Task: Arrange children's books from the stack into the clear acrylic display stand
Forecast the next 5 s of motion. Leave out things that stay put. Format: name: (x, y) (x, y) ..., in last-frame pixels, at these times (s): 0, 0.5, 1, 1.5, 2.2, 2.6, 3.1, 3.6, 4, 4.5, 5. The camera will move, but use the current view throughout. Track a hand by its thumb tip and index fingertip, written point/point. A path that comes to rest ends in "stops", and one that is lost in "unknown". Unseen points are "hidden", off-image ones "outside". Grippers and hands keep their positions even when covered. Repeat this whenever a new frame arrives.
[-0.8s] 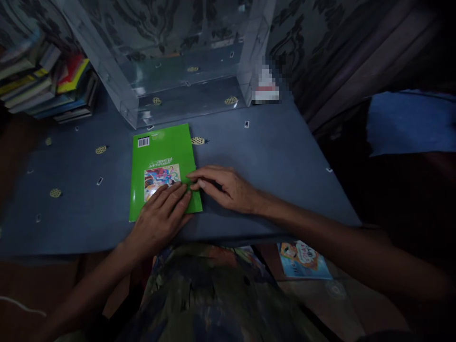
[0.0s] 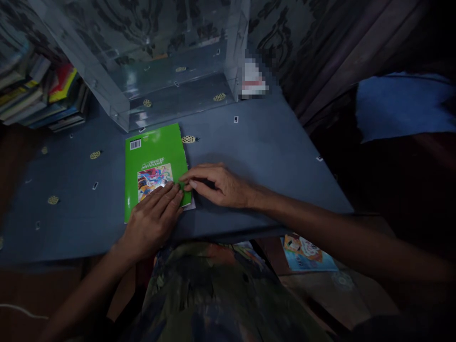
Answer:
left hand: (178, 207)/(190, 192) (182, 208)/(190, 193) (179, 203)/(185, 189) (177, 147)/(183, 135) (178, 145)/(183, 134) (162, 146)/(171, 134) (138, 150)/(145, 142) (142, 154)/(138, 145) (137, 158)/(139, 145) stops
right hand: (190, 182)/(179, 186) (193, 197)/(182, 201) (197, 216)/(189, 218) (196, 217)/(188, 216) (186, 186)/(175, 180) (177, 151)/(170, 139) (175, 150)/(169, 138) (154, 158)/(146, 146) (135, 154)/(128, 144) (136, 156)/(131, 142) (146, 156)/(145, 140)

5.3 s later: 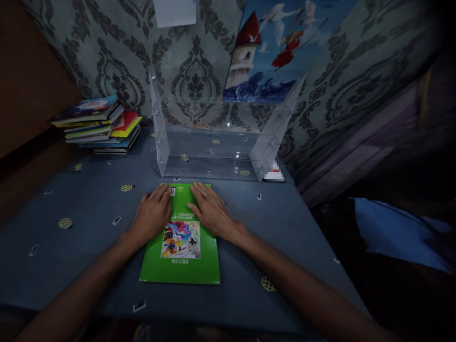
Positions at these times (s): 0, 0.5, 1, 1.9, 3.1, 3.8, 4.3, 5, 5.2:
left hand: (169, 202)/(172, 190) (169, 202)/(172, 190) (195, 196)/(208, 190) (202, 198)/(212, 190) (207, 220)/(217, 213) (206, 246)/(219, 238) (204, 271)/(220, 262) (203, 306)/(213, 282) (206, 306)/(214, 282)
right hand: (187, 204)/(189, 188) (202, 205)/(201, 188) (202, 207)/(202, 187) (209, 211)/(204, 198) (218, 245)/(204, 233) (222, 266)/(206, 250) (223, 295)/(207, 278) (228, 315)/(207, 298) (229, 312)/(206, 297)

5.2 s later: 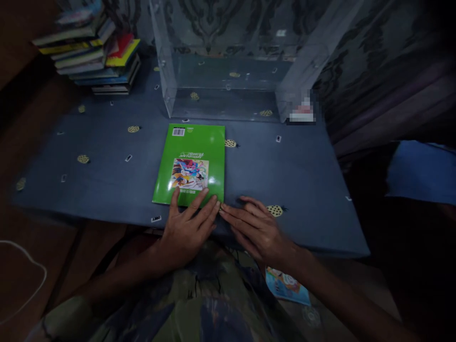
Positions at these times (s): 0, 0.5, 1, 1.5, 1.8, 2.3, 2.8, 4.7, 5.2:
green illustrated children's book: (192, 163) (192, 163) (192, 163) (192, 163) (192, 163) (192, 163) (192, 163) (204, 180) (219, 119)
left hand: (214, 221)/(222, 206) (199, 226)/(205, 210) (162, 223)/(165, 202) (160, 222)/(163, 205) (157, 219)/(164, 205) (157, 217)/(163, 202) (155, 213)/(164, 203) (152, 164)/(167, 156) (167, 22)/(191, 61)
right hand: (234, 226)/(215, 213) (225, 223)/(206, 208) (225, 223)/(205, 210) (172, 232)/(154, 209) (166, 218)/(149, 198) (165, 170)/(157, 156) (171, 142)/(165, 134) (248, 211)/(235, 171) (256, 130)/(246, 130)

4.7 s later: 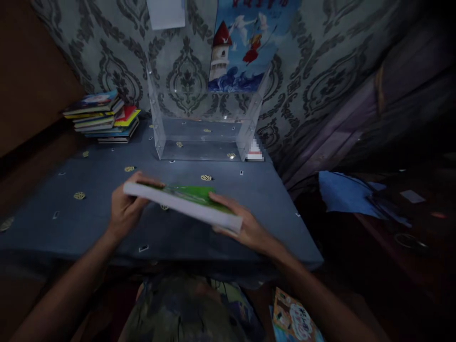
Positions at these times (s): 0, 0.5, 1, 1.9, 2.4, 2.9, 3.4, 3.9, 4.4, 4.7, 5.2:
green illustrated children's book: (184, 201) (191, 161) (191, 191) stops
left hand: (150, 190)/(158, 186) (161, 121)/(174, 132) (177, 165)/(170, 174) (173, 178)/(179, 167) (174, 175)/(179, 168) (175, 174)/(179, 169) (185, 171)/(188, 168) (211, 170)/(216, 167) stops
right hand: (217, 225)/(208, 196) (213, 168)/(211, 168) (208, 180)/(209, 186) (163, 176)/(167, 163) (181, 179)/(184, 164) (201, 178)/(201, 165) (218, 162)/(209, 159) (223, 157)/(211, 156) (220, 163)/(210, 159) (219, 176)/(208, 168) (219, 197)/(208, 186)

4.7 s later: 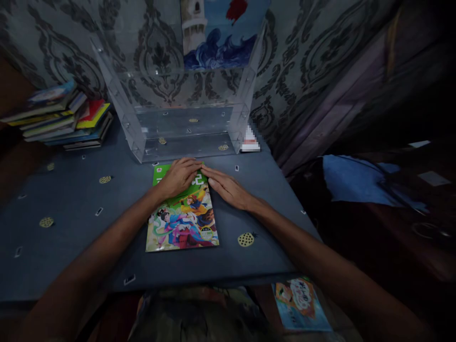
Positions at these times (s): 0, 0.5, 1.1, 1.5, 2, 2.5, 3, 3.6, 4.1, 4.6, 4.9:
left hand: (197, 172)/(205, 167) (198, 172)/(205, 167) (198, 173)/(205, 167) (182, 173)/(191, 167) (151, 187)/(159, 177) (137, 252)/(155, 235) (189, 262)/(206, 252) (202, 265)/(216, 252) (207, 264)/(219, 248) (164, 209)/(160, 188) (159, 202)/(157, 184)
right hand: (208, 182)/(197, 171) (212, 208)/(198, 193) (224, 270)/(207, 241) (225, 269)/(209, 241) (225, 265)/(208, 241) (224, 268)/(207, 242) (226, 269)/(211, 243) (230, 258)/(209, 246) (227, 244)/(211, 240) (194, 177)/(193, 165) (201, 183)/(199, 169)

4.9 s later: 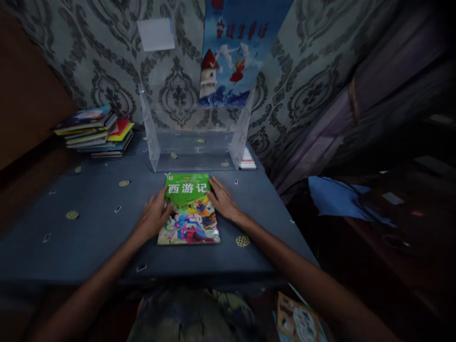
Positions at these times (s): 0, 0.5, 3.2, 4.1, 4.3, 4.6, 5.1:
green illustrated children's book: (189, 207) (191, 211) (213, 180) (220, 153) (224, 122) (253, 72) (264, 20)
left hand: (171, 202)/(169, 188) (170, 197)/(168, 194) (185, 182)/(184, 174) (200, 158)/(196, 158) (203, 134)/(198, 133) (212, 92)/(208, 90) (220, 50)/(211, 43)
right hand: (206, 190)/(204, 179) (207, 195)/(204, 183) (239, 181)/(229, 177) (242, 150)/(234, 152) (251, 124)/(243, 125) (273, 80)/(266, 79) (288, 35)/(278, 25)

